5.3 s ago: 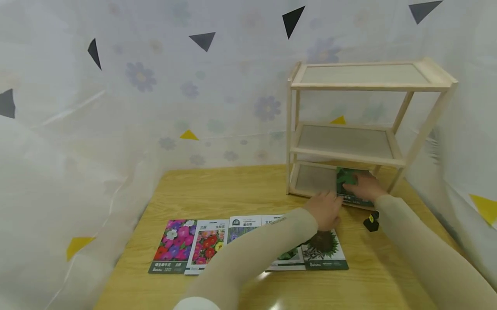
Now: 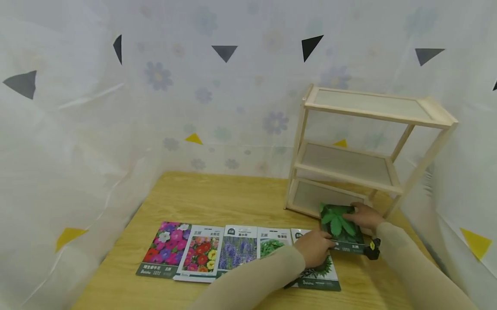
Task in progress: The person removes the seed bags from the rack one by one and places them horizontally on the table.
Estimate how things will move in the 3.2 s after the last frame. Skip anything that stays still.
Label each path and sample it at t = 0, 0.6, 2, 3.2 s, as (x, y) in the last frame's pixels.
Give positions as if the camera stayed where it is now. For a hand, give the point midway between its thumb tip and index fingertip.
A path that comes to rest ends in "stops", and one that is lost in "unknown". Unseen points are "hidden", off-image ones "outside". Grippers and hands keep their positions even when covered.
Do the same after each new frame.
dark green seed packet with leaf picture: (342, 228) (346, 238) (353, 258) (353, 259)
left hand: (336, 249) (340, 262) (349, 290) (348, 292)
right hand: (349, 210) (351, 216) (358, 245) (355, 251)

